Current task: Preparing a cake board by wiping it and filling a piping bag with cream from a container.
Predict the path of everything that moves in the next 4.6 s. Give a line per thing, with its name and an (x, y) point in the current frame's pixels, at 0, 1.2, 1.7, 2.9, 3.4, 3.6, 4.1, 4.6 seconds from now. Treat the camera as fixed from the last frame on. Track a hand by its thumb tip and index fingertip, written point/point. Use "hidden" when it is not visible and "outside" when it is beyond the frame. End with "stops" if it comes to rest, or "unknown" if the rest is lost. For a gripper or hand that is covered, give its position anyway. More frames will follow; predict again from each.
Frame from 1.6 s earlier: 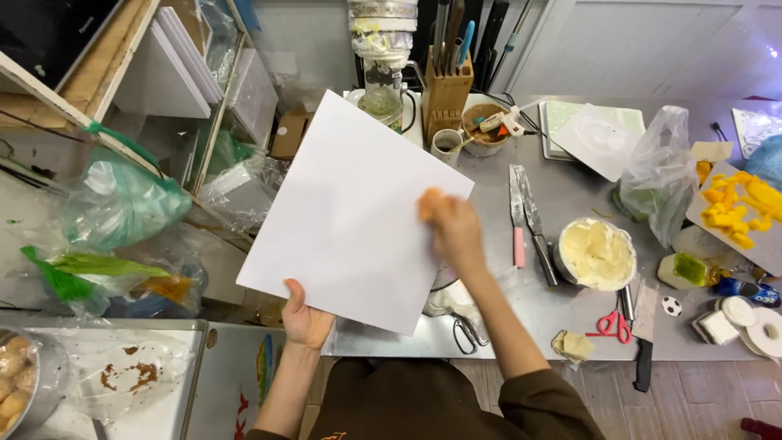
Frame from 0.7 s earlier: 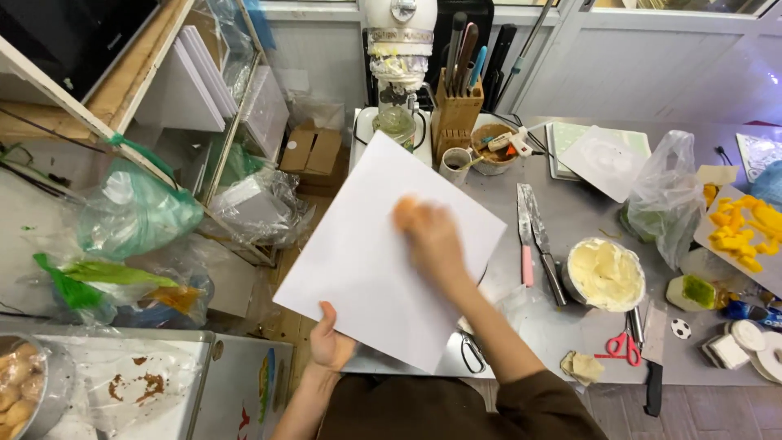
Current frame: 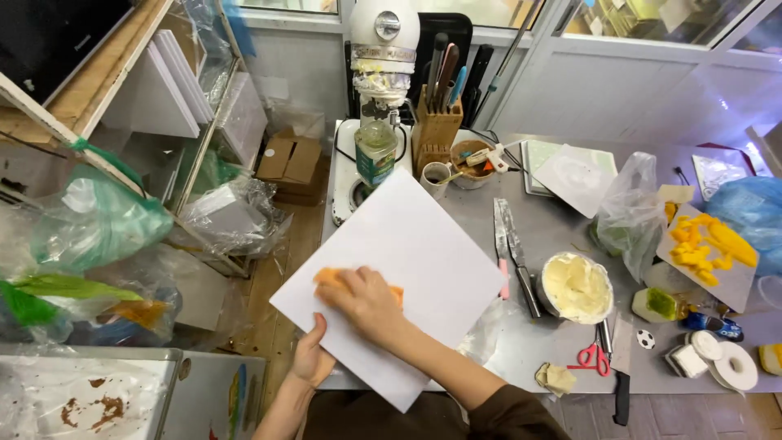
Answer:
white square cake board: (391, 287) (371, 244) (359, 232) (487, 233) (487, 233) (487, 233) (487, 233) (430, 270)
orange cloth: (342, 284) (405, 291) (424, 297) (485, 297) stops
beige paper napkin: (676, 193) (676, 193) (676, 193) (752, 182) (735, 160) outside outside (629, 300)
left hand: (320, 313)/(345, 302) (309, 292)/(347, 275) (305, 291)/(334, 270) (517, 308)/(507, 283) (718, 251)/(725, 229) (711, 226)/(713, 201) (675, 211)/(685, 213) (465, 319)/(461, 304)
right hand: (352, 281)/(337, 262) (406, 303)/(406, 290) (427, 307)/(430, 316) (693, 199)/(698, 194) (649, 170)/(662, 181) (728, 128)/(719, 139) (732, 233)/(724, 217) (564, 282)/(553, 256)

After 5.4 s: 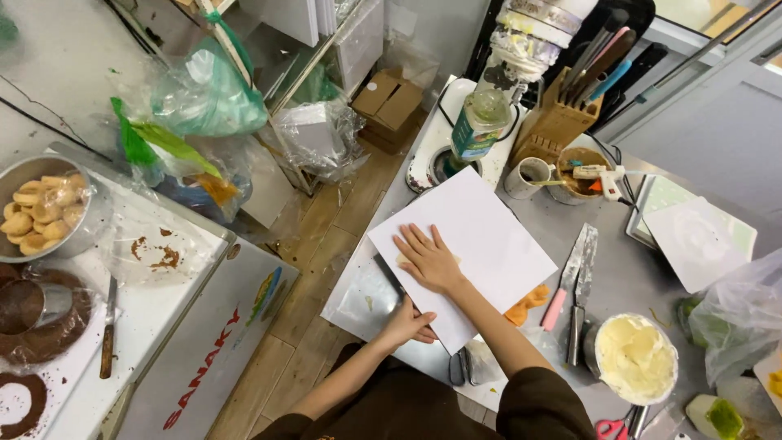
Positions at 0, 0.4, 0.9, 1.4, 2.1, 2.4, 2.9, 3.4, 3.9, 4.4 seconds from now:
white square cake board: (464, 257) (457, 248) (462, 256) (454, 254) (456, 253) (446, 241) (447, 247) (459, 249) (455, 263) (450, 249)
beige paper napkin: (450, 259) (411, 233) hidden hidden hidden hidden (435, 268) (391, 280) (385, 292) (406, 225)
left hand: (433, 315)/(419, 291) (430, 308)/(417, 291) (423, 306)/(417, 290) (418, 305)/(413, 293) (416, 299)/(415, 290) (408, 290)/(408, 282) (394, 280)/(399, 275) (382, 286)/(393, 271) (380, 309)/(383, 299) (381, 298)/(378, 275)
right hand: (401, 264)/(395, 235) (369, 243)/(361, 216) (468, 193)/(482, 174) (477, 220)/(486, 198) (470, 265)/(485, 246) (462, 298)/(471, 275) (430, 277)/(442, 250) (385, 279)/(394, 246) (378, 288)/(383, 259) (391, 217)/(397, 192)

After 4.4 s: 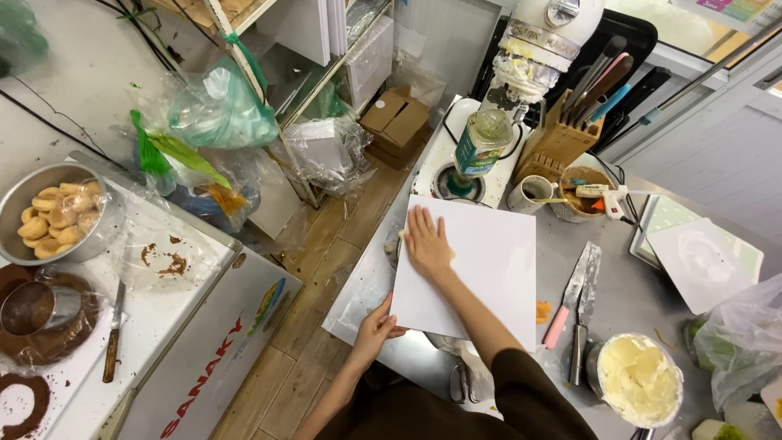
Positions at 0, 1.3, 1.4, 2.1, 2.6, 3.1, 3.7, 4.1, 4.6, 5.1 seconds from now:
white square cake board: (467, 269) (468, 291) (469, 291) (464, 285) (464, 286) (469, 277) (456, 331) stops
beige paper napkin: (422, 244) (471, 229) (466, 248) (528, 225) (470, 313) (514, 391) outside stops
left hand: (396, 317)/(393, 292) (406, 294)/(399, 272) (405, 293)/(399, 271) (402, 291)/(397, 270) (397, 293)/(393, 274) (401, 280)/(393, 264) (344, 366)/(339, 349) outside outside (390, 427)/(396, 408)
right hand: (407, 234)/(413, 209) (461, 224)/(471, 200) (455, 250)/(464, 225) (504, 225)/(521, 206) (444, 314)/(462, 292) (459, 376)/(450, 371) (429, 414)/(427, 398) outside outside (591, 417)/(584, 408)

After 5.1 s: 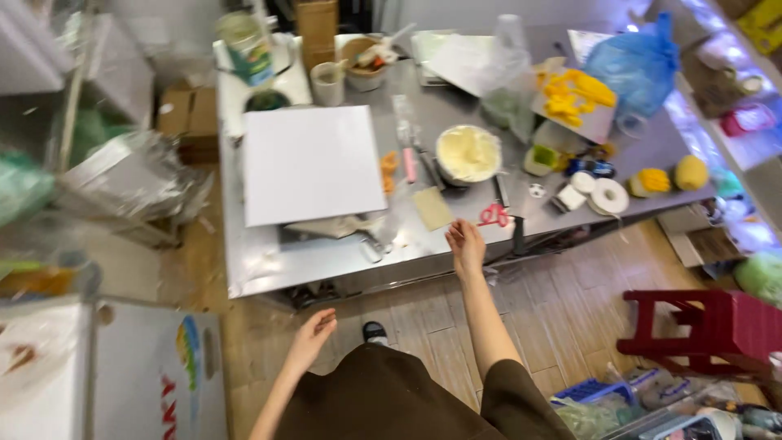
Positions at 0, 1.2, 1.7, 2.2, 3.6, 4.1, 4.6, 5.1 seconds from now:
metal pot of cream: (468, 153) (514, 201) (294, 352) outside outside outside outside outside
left hand: (334, 324)/(333, 312) (269, 432)/(265, 407) unknown
right hand: (464, 222)/(458, 221) (502, 221)/(498, 223) unknown

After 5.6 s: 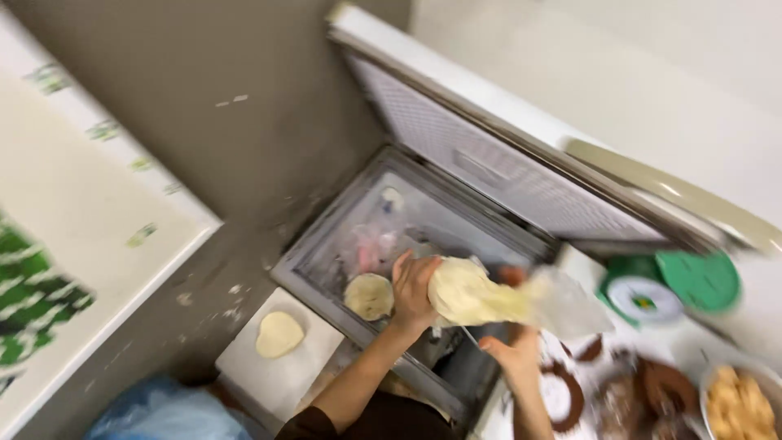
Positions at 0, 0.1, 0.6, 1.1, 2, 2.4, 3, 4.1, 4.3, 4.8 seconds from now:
white chest freezer lid: (513, 153) (513, 153) (513, 153) (513, 153) (495, 363) hidden hidden hidden hidden hidden
cream-filled piping bag: (470, 293) (504, 335) outside outside outside outside outside outside outside outside
left hand: (454, 289)/(437, 258) (481, 316)/(482, 307) outside outside outside/(646, 363) outside outside unknown
right hand: (485, 340)/(523, 281) (531, 369)/(538, 312) outside outside outside outside outside unknown

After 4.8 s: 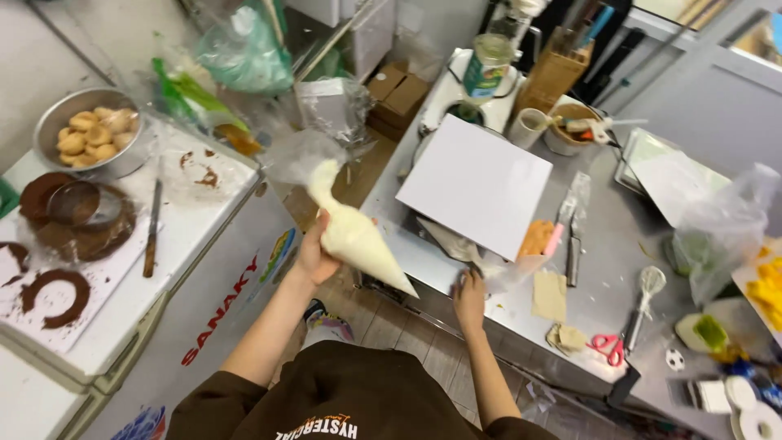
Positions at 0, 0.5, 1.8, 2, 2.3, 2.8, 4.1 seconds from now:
cream-filled piping bag: (357, 241) (300, 232) (384, 236) (373, 237) (345, 232) (354, 250) (390, 168)
dark metal scissors: (472, 271) (457, 303) (468, 284) (459, 284) (441, 282) (442, 266) (409, 169)
left hand: (328, 217)/(355, 207) (264, 215)/(277, 195) (342, 218)/(366, 215) (331, 220)/(352, 216) (318, 232)/(330, 222) (361, 248)/(341, 237) (223, 128)/(231, 129)
right hand: (453, 286)/(461, 272) (459, 315)/(474, 293) (448, 296)/(452, 285) (441, 293)/(449, 289) (442, 298)/(454, 285) (453, 283)/(455, 271) (286, 75)/(285, 68)

